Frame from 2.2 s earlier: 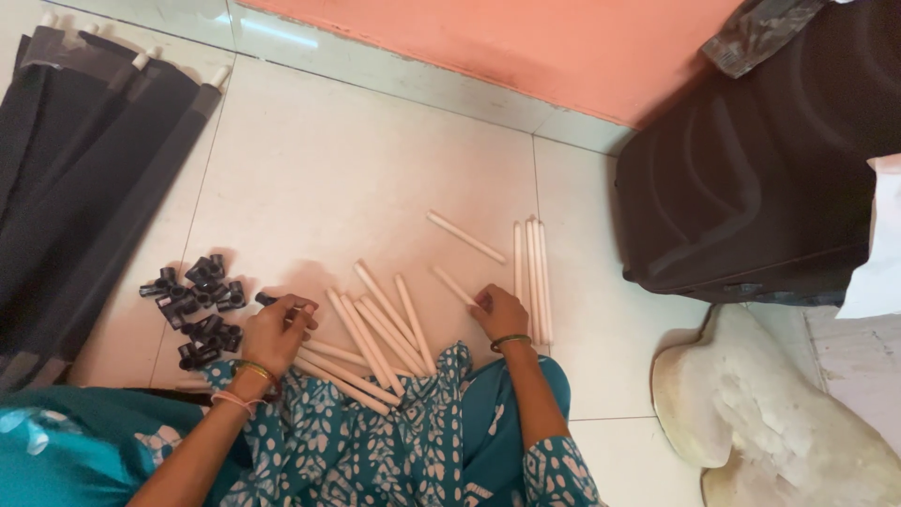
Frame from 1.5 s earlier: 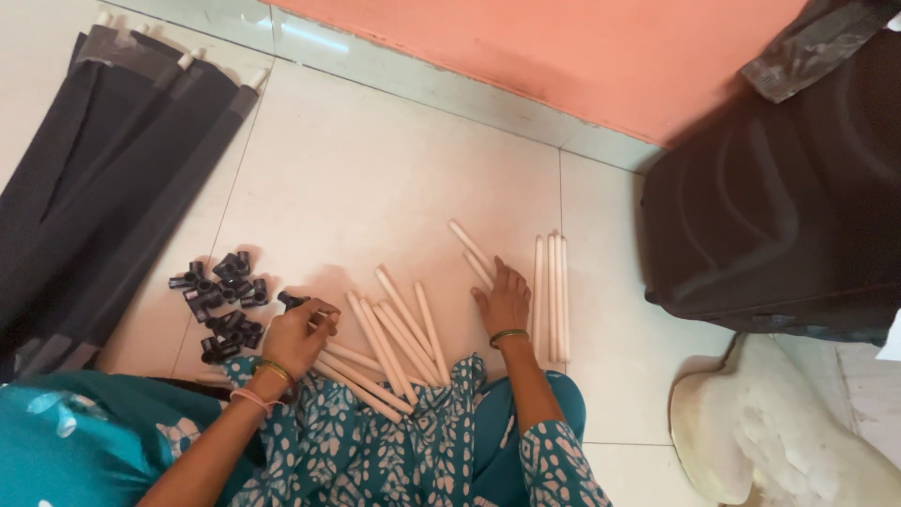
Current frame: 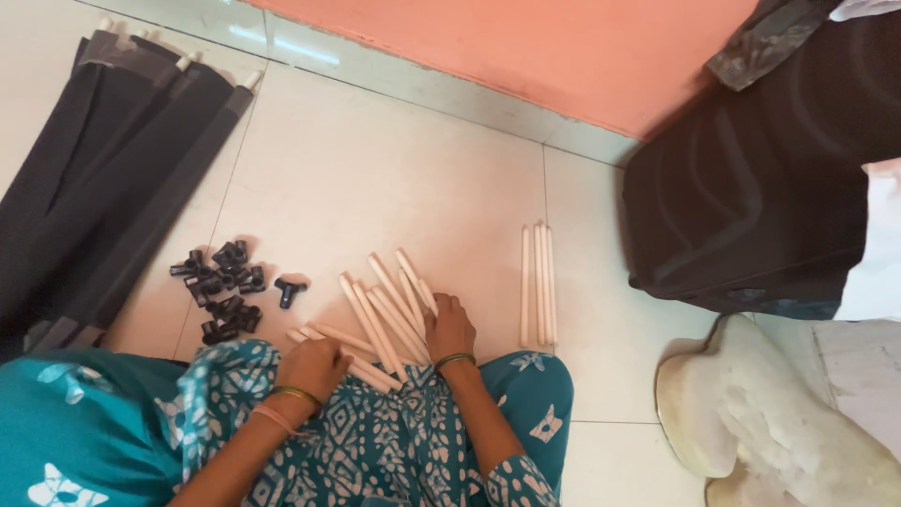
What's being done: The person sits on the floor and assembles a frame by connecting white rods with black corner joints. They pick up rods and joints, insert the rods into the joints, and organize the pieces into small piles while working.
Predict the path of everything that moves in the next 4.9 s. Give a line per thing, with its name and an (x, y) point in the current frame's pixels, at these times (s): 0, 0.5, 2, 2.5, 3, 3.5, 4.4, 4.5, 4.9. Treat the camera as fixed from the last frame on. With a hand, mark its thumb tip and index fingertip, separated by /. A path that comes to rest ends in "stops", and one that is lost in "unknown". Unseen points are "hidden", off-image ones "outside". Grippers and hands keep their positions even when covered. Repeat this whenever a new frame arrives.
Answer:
bundle of white rods: (383, 324) (354, 319) (378, 324) (370, 315) (355, 331) (312, 311) (371, 339) (386, 332) (411, 310)
white rod: hidden hidden (298, 336) (298, 336) (298, 336) (298, 336) (298, 336) (298, 336) (318, 319)
left hand: (351, 356)/(336, 361) (338, 350)/(338, 346) (357, 364)/(357, 314) (372, 364)/(360, 310) (381, 356)/(368, 304) (347, 320)/(338, 310) (394, 369)/(378, 313) (398, 377)/(381, 305) (306, 342)/(308, 332)
right hand: (428, 310)/(434, 299) (346, 358)/(379, 291) (354, 328)/(373, 307) (351, 328)/(362, 312) (341, 337)/(348, 329) (342, 362)/(361, 316) (352, 335)/(372, 305) (354, 333)/(374, 307) (378, 320)/(391, 319)

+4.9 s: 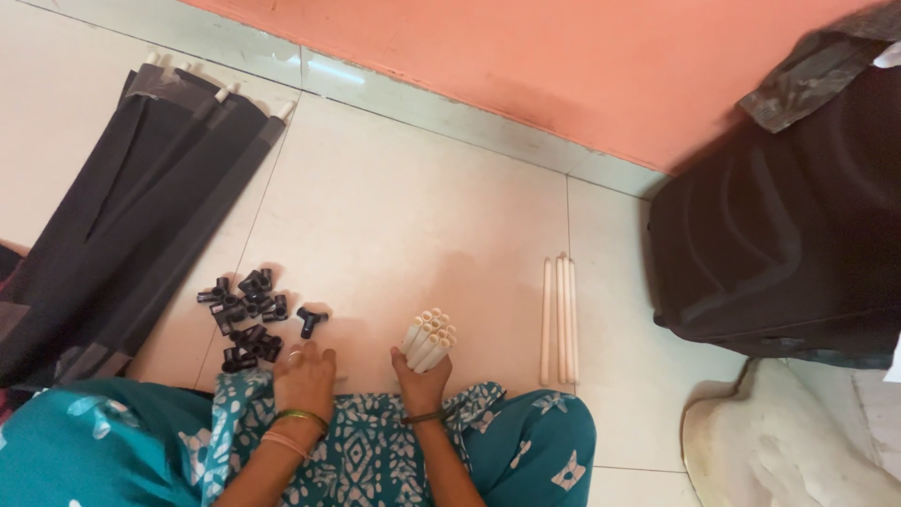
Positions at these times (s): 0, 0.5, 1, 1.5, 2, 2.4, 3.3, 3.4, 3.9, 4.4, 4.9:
bundle of white rods: (428, 341) (412, 344) (403, 353) (396, 371) (407, 332) (416, 327) (402, 336) (399, 335) (392, 333) (392, 338) (400, 332)
white rod: (334, 359) (358, 339) (363, 371) hidden hidden hidden hidden hidden hidden hidden hidden
left hand: (322, 370)/(324, 360) (361, 342)/(356, 329) (394, 378)/(383, 323) (410, 392)/(404, 339) (423, 349)/(407, 308) (446, 339)/(429, 302) (429, 348)/(418, 327) (425, 352)/(414, 330) (413, 353)/(410, 331) (409, 356)/(406, 322) (406, 350)/(408, 311)
right hand: (394, 350)/(407, 349) (382, 355)/(393, 352) (375, 358)/(383, 344) (374, 361)/(385, 350) (382, 346)/(391, 326) (391, 336)/(393, 328) (381, 344)/(384, 340) (377, 346)/(382, 342) (376, 343)/(380, 340) (375, 346)/(386, 333) (375, 354)/(385, 340)

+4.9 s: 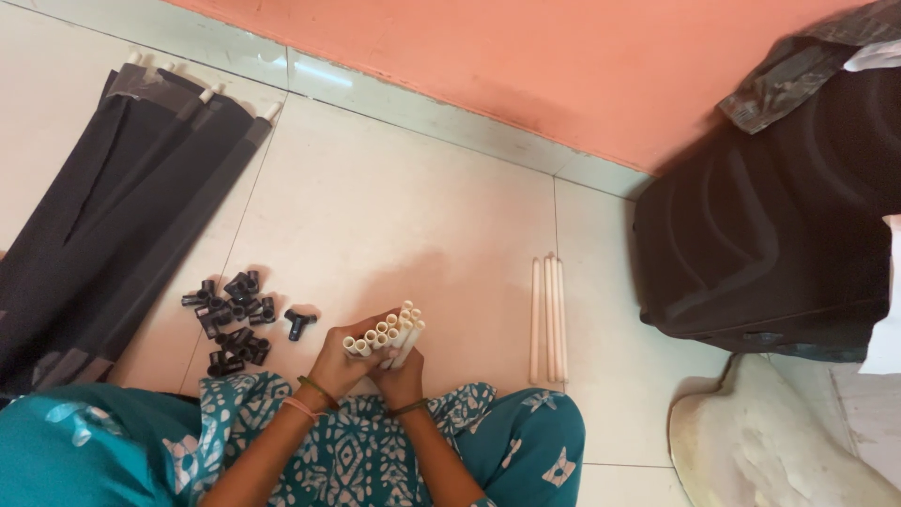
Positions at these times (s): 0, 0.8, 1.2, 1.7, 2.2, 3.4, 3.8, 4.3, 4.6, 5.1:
bundle of white rods: (390, 335) (404, 344) (391, 352) (379, 351) (380, 349) (156, 278) (123, 303) (139, 313) (144, 322) (148, 326)
left hand: (397, 353)/(398, 314) (395, 355)/(402, 320) (411, 383)/(396, 316) (393, 369)/(390, 337) (394, 361)/(388, 335) (207, 281)/(179, 246) (176, 301)/(142, 278) (184, 312)/(145, 279) (199, 311)/(141, 279) (187, 304)/(137, 285)
right hand: (365, 357)/(376, 343) (377, 358)/(384, 339) (367, 368)/(373, 348) (345, 391)/(351, 370) (339, 387)/(350, 370) (355, 370)/(366, 337) (358, 368)/(364, 345) stops

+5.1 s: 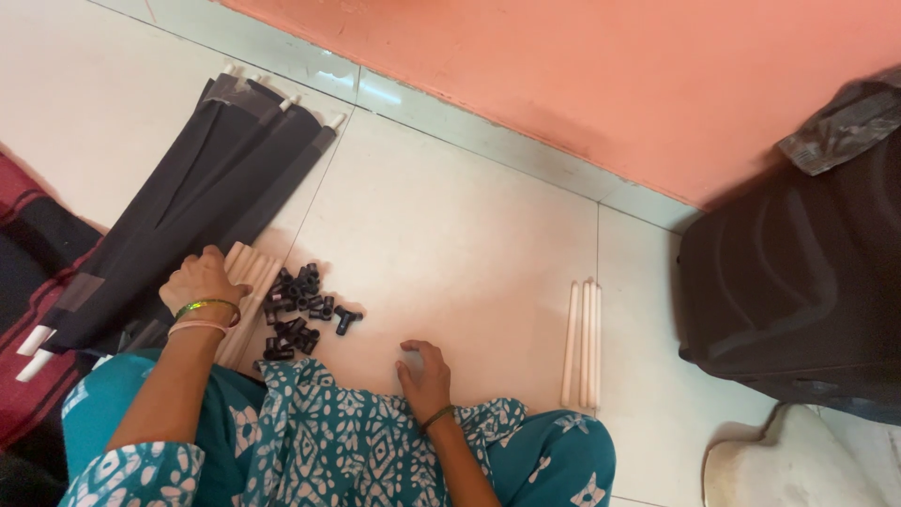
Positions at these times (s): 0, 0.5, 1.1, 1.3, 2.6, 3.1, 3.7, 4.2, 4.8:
black fabric panels with rods: (189, 211) (189, 211) (194, 210) (189, 210) (151, 184) (145, 202) (159, 205) (157, 185) (179, 186)
left hand: (254, 288)/(214, 267) (231, 253)/(202, 229) (185, 266)/(97, 207) (174, 279)/(88, 216) (113, 240)/(93, 210) (172, 281)/(101, 201) (243, 266)/(261, 256) (221, 263)/(223, 241) (206, 258)/(199, 262)

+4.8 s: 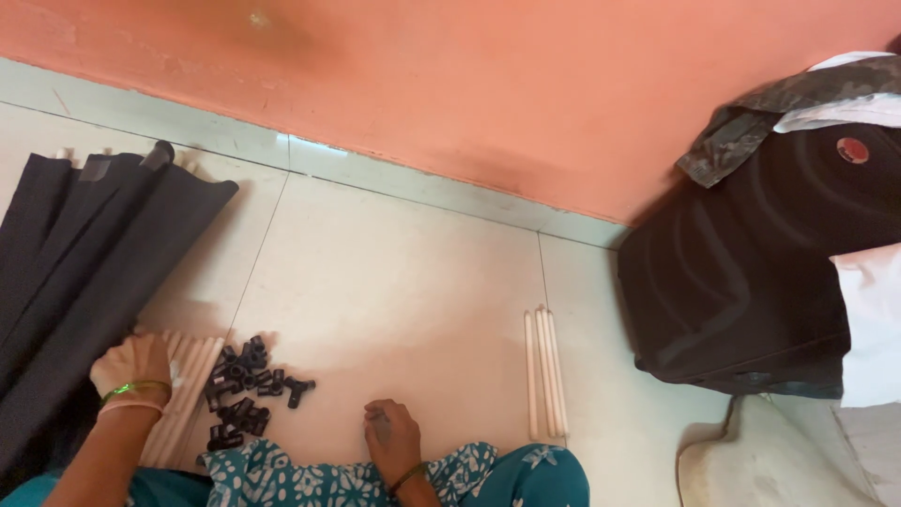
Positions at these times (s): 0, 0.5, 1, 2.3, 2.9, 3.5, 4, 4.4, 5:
white rod: hidden hidden hidden (206, 312) (367, 414) (397, 399) (397, 399) (394, 400) (387, 404)
black corner joint: (298, 390) (298, 390) (298, 390) (298, 390) (298, 390) (318, 375) (334, 363) (334, 363) (342, 379)
left hand: (151, 352)/(143, 357) (147, 362)/(128, 359) (142, 369)/(125, 384) (226, 330)/(202, 302) (380, 427)/(379, 393) (324, 402)/(330, 386) (325, 359)/(332, 352) (335, 366)/(338, 352) (342, 380)/(342, 357)
right hand: (370, 422)/(371, 407) (370, 421)/(372, 408) (372, 421)/(373, 409) outside/(295, 501) (386, 447)/(376, 430) (395, 427)/(394, 413) (399, 430)/(392, 418) (398, 433)/(391, 422) (395, 435)/(387, 425)

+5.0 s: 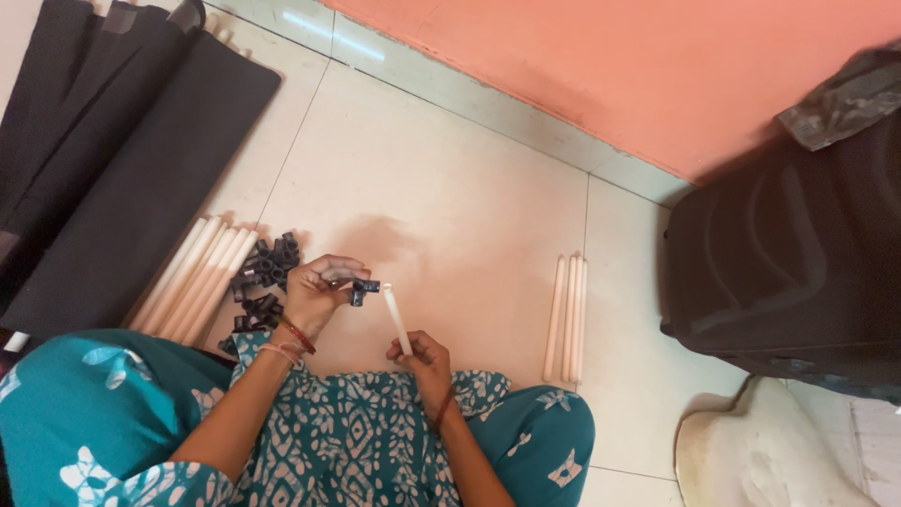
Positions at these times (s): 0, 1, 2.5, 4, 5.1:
white rod: (398, 324) (391, 317) (392, 327) (376, 346) (446, 311)
black corner joint: (363, 290) (351, 270) (355, 284) (349, 317) (441, 263)
left hand: (357, 292)/(361, 268) (348, 268)/(354, 253) (347, 265)/(365, 266) (355, 278)/(358, 317) (210, 264)/(193, 244)
right hand: (402, 356)/(396, 345) (399, 343)/(393, 330) (409, 344)/(408, 334) (394, 357)/(387, 354) (447, 345)/(454, 322)

